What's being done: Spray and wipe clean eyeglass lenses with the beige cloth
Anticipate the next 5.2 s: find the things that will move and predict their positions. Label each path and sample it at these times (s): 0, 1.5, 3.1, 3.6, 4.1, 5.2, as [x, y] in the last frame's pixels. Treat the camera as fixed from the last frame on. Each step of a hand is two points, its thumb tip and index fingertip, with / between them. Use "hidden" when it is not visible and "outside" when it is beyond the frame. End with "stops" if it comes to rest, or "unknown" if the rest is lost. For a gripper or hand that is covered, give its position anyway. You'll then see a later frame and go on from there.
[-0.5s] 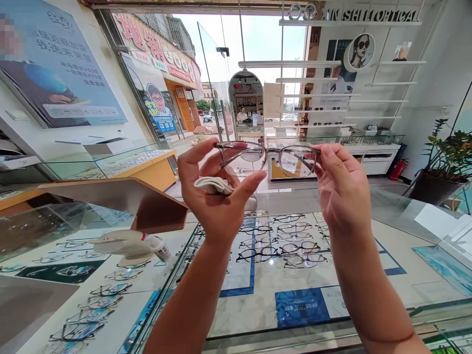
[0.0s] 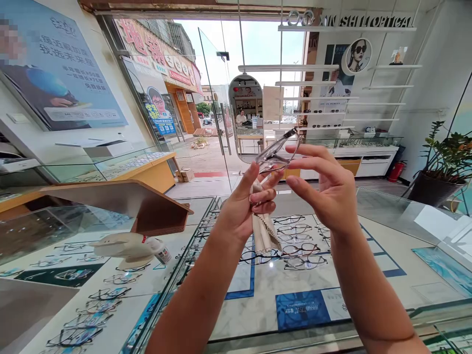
clear gray-framed eyeglasses: [276, 153] [354, 264] [362, 265] stops
beige cleaning cloth: [263, 224] [263, 315] [260, 289] [270, 312] hidden hidden
left hand: [261, 155]/[274, 163] [281, 265]/[287, 281] [275, 285]/[270, 300] [295, 319]/[280, 313] unknown
right hand: [287, 179]/[284, 170] [362, 269]/[358, 272] unknown

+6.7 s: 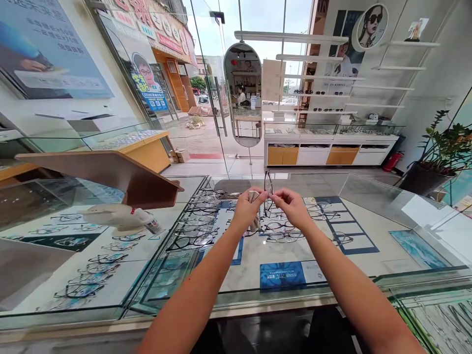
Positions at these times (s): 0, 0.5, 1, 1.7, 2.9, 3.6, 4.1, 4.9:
dark round-framed eyeglasses: [267, 193] [269, 194] [276, 190] [265, 189] [282, 190] [284, 187] [291, 185] [271, 202]
beige cleaning cloth: [254, 211] [253, 211] [260, 207] [252, 199] hidden hidden [246, 215] [246, 227]
small white spray bottle: [147, 220] [147, 220] [147, 220] [147, 220] [147, 220] [150, 213] [243, 186] [248, 200]
left hand: [269, 192]/[265, 196] [269, 196]/[265, 195] [279, 199]/[272, 197] [270, 193]/[263, 191] unknown
right hand: [271, 195]/[273, 201] [291, 183]/[292, 184] [283, 192]/[297, 177] [274, 201]/[270, 192] [279, 192]/[274, 196] [281, 190]/[275, 192] [288, 185]/[280, 189] [266, 205]/[258, 215]

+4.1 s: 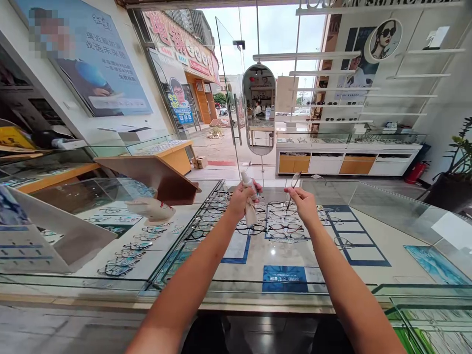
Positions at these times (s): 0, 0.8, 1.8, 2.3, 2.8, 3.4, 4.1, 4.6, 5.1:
dark round-framed eyeglasses: [293, 189] [272, 202] [287, 194] [285, 195] [285, 196] [285, 194] [289, 190] [284, 193] [281, 194]
beige cleaning cloth: [250, 213] [250, 224] [214, 239] [141, 268] [145, 267] [148, 263] [261, 209] [274, 218] [272, 217]
small white spray bottle: [249, 188] [253, 201] [219, 203] [154, 223] [159, 222] stops
left hand: [256, 191]/[253, 184] [262, 192]/[258, 202] [228, 201]/[224, 199] [164, 225]/[160, 227] [169, 225]/[163, 224] [147, 224]/[134, 227] [266, 190]/[262, 193] [275, 197]/[270, 202] [277, 201]/[270, 201]
right hand: [288, 189]/[283, 192] [266, 204]/[261, 213] [289, 186]/[282, 192] [287, 190]/[280, 194] [287, 192]/[280, 194] [288, 191]/[280, 194] [291, 189]/[282, 192] [285, 191]/[277, 196] [281, 193]/[271, 197]

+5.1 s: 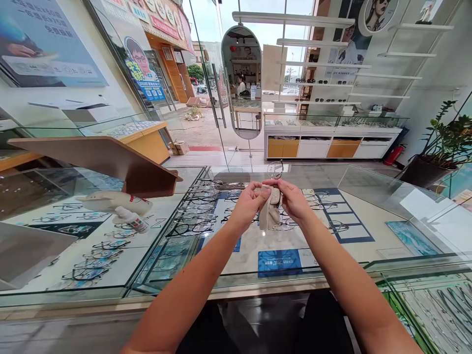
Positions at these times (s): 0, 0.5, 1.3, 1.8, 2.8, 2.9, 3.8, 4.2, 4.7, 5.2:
dark round-framed eyeglasses: [277, 181] [276, 181] [276, 180] [274, 183] [278, 184] [278, 184] [274, 176] [262, 191] stops
beige cleaning cloth: [268, 206] [268, 206] [270, 205] [267, 212] [270, 211] [271, 210] [258, 201] [254, 200] stops
left hand: [273, 189]/[264, 188] [276, 192]/[276, 200] [283, 199]/[280, 189] [274, 188]/[277, 194] [276, 196]/[282, 200] [280, 201]/[282, 196] [258, 177]/[265, 188] [254, 175]/[258, 190] [264, 194]/[266, 191] [260, 181]/[262, 193]
right hand: [277, 180]/[266, 184] [278, 180]/[268, 185] [278, 179]/[266, 185] [275, 184]/[259, 190] [280, 180]/[267, 186] [281, 180]/[269, 186] [282, 178]/[274, 189] [266, 193]/[260, 204] [269, 191]/[266, 205] [267, 192]/[264, 207]

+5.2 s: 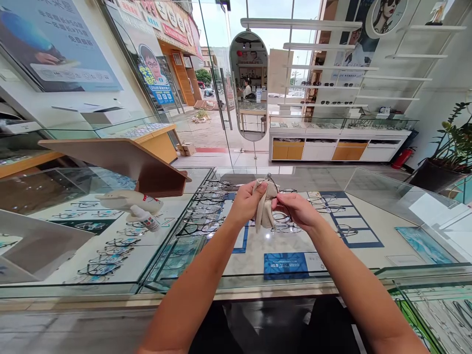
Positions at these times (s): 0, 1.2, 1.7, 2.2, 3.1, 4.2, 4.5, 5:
dark round-framed eyeglasses: [271, 192] [273, 192] [271, 193] [272, 192] [268, 190] [308, 173] stops
beige cleaning cloth: [264, 205] [265, 201] [264, 202] [264, 201] [264, 202] [272, 206] [271, 206] [279, 207]
left hand: [271, 183]/[271, 194] [277, 196]/[274, 191] [278, 198]/[273, 191] [280, 198]/[271, 193] [278, 190]/[270, 193] [274, 182]/[281, 189] [269, 180]/[277, 186] [275, 184]/[277, 187]
right hand: [277, 194]/[273, 208] [275, 195]/[271, 209] [277, 194]/[273, 207] [276, 194]/[273, 209] [274, 198]/[269, 215] [279, 193]/[292, 176] [277, 195]/[296, 176] [279, 192]/[297, 176]

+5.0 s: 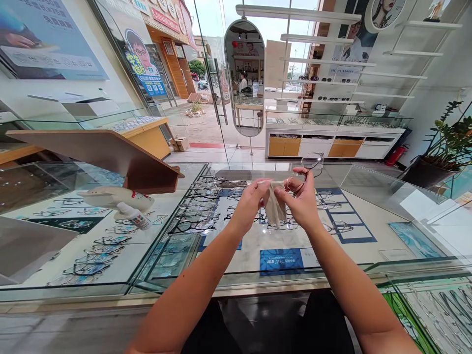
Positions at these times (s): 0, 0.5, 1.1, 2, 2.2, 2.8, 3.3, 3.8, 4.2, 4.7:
dark round-framed eyeglasses: [308, 171] [303, 170] [298, 169] [302, 168] [302, 168] [300, 169] [302, 169] [304, 169] [304, 169] [300, 171]
left hand: [271, 180]/[273, 183] [274, 193]/[275, 190] [274, 194]/[273, 194] [278, 194]/[272, 196] [277, 194]/[272, 195] [277, 197]/[274, 199] [279, 194]/[273, 196] [279, 193]/[272, 193] [275, 189]/[263, 187] [277, 191]/[264, 188]
right hand: [275, 188]/[294, 172] [273, 194]/[289, 174] [272, 197]/[283, 178] [278, 191]/[289, 176] [278, 192]/[289, 176] [277, 193]/[288, 177] stops

